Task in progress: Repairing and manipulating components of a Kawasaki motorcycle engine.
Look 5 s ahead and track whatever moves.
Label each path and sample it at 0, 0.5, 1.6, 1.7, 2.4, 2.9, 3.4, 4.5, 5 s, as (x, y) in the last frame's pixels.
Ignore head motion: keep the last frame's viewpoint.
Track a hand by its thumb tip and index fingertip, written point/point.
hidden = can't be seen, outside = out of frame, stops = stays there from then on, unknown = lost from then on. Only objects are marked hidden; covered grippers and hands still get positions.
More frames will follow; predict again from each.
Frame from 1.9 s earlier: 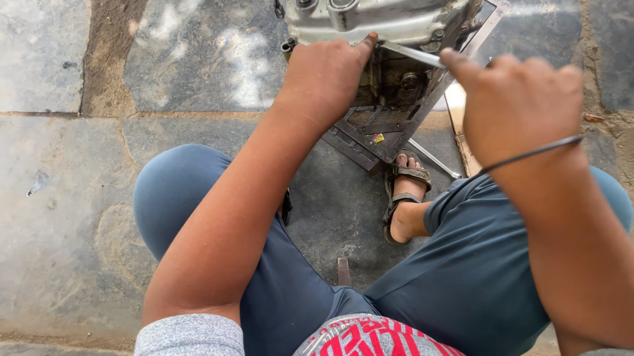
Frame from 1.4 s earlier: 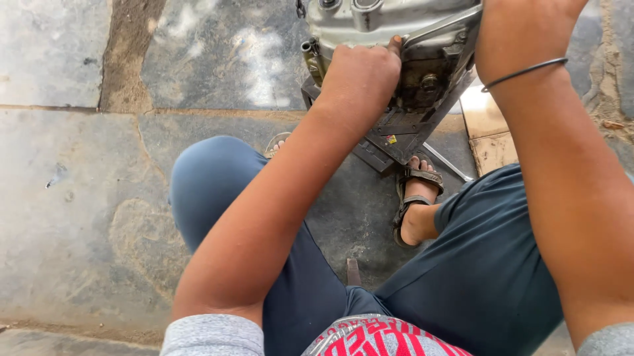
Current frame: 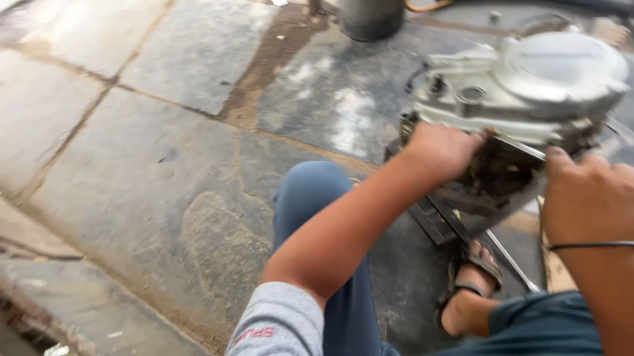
long silver ring spanner: (560, 161) hidden (518, 188) (525, 187) (512, 200) (504, 206) (492, 207) (484, 207) (483, 208)
left hand: (479, 137)/(486, 130) (491, 140)/(503, 133) (489, 142)/(493, 136) (497, 139)/(498, 136) (487, 163)/(503, 133) (477, 160)/(501, 129) (481, 157)/(503, 137) (506, 154)/(485, 168) (487, 175)/(489, 193)

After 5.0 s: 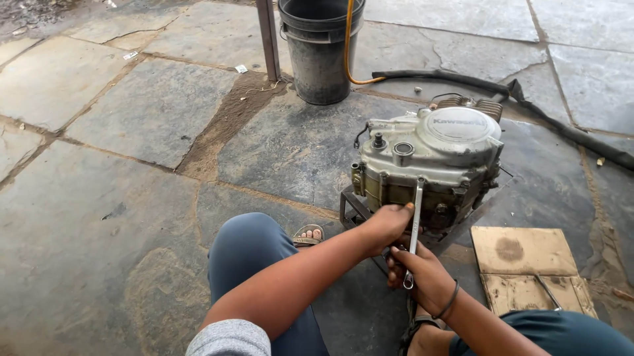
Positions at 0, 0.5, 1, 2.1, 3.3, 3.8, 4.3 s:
long silver ring spanner: (414, 234) (416, 230) (378, 205) (390, 215) (402, 227) (428, 233) (436, 232)
left hand: (414, 206)/(419, 222) (427, 220)/(424, 234) (392, 194)/(393, 206) (406, 169)/(405, 169) (412, 179)/(413, 179) (409, 182)/(409, 186) (409, 183)/(410, 184)
right hand: (396, 249)/(391, 242) (401, 241)/(403, 247) (372, 210)/(367, 221) (380, 235)/(370, 231) (386, 240)/(385, 235) (411, 254)/(417, 246) (425, 256)/(426, 247)

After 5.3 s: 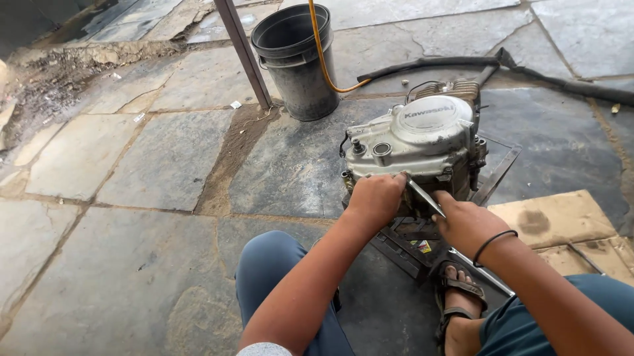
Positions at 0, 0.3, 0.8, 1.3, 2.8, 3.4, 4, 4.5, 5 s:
long silver ring spanner: (449, 221) (445, 219) (453, 199) (456, 194) (457, 208) (468, 167) (447, 217) (426, 227) (428, 204)
left hand: (395, 187)/(397, 184) (396, 189)/(394, 181) (393, 191)/(393, 181) (395, 195)/(391, 185) (401, 202)/(396, 172) (404, 210)/(404, 177) (388, 203)/(385, 187) (383, 218)/(380, 206) (389, 176)/(394, 162)
right hand: (439, 216)/(441, 198) (452, 238)/(428, 199) (460, 216)/(435, 191) (427, 194)/(439, 186) (429, 195)/(430, 196) (411, 165)/(440, 169) (411, 210)/(411, 193) (404, 225)/(395, 220) (414, 191)/(405, 171)

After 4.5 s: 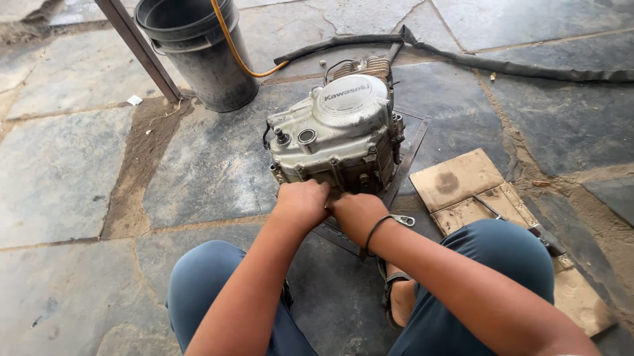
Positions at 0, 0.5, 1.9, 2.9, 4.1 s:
long silver ring spanner: (363, 210) (363, 187) (388, 183) (384, 174) (375, 179)
left hand: (322, 206)/(317, 194) (322, 163)/(326, 148) (334, 200)/(328, 158) (332, 193)/(325, 162) (334, 198)/(318, 150)
right hand: (343, 211)/(333, 207) (348, 176)/(337, 157) (362, 179)/(351, 162) (398, 173)/(399, 160) (393, 193)/(367, 169)

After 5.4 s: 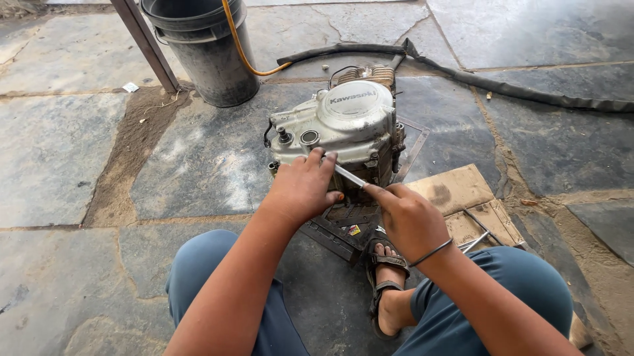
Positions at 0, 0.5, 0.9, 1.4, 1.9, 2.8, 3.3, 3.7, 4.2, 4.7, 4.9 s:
long silver ring spanner: (372, 190) (374, 188) (377, 194) (378, 194) (380, 183) (372, 195) (372, 197) (370, 197) (386, 188) (360, 212) (361, 212)
right hand: (384, 206)/(366, 186) (382, 203)/(371, 184) (383, 205)/(370, 184) (383, 205)/(371, 185) (391, 193)/(369, 175) (376, 207)/(355, 176) (373, 209)/(351, 176) (372, 207)/(349, 176) (373, 189)/(359, 168) (349, 203)/(343, 189) (351, 196)/(341, 193)

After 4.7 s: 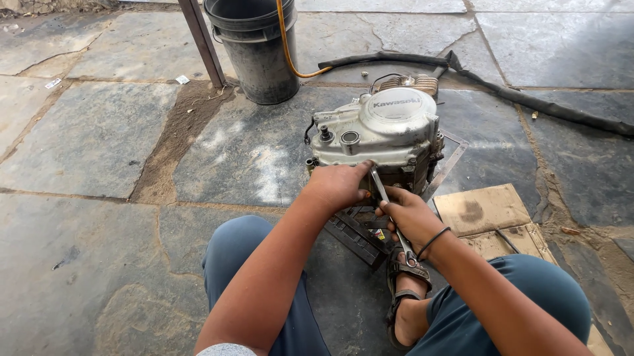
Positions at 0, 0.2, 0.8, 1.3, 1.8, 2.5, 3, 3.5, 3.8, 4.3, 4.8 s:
long silver ring spanner: (392, 215) (393, 214) (413, 196) (424, 195) (427, 188) (420, 198) (415, 199) (417, 206) (414, 208) (415, 209) (412, 203)
left hand: (363, 197)/(369, 161) (364, 195)/(369, 160) (369, 194)/(370, 162) (364, 203)/(372, 161) (363, 201)/(371, 160) (364, 203)/(371, 162) (369, 195)/(373, 169) (372, 196)/(375, 166) (381, 199)/(371, 175) (375, 178)/(375, 167) (384, 173)/(370, 159)
right hand: (382, 204)/(377, 190) (384, 197)/(374, 194) (398, 194)/(395, 176) (407, 190)/(394, 174) (409, 186)/(394, 172) (402, 193)/(391, 175) (399, 193)/(393, 174) (552, 178)/(585, 179) outside/(633, 183) outside/(620, 167) outside/(605, 126)

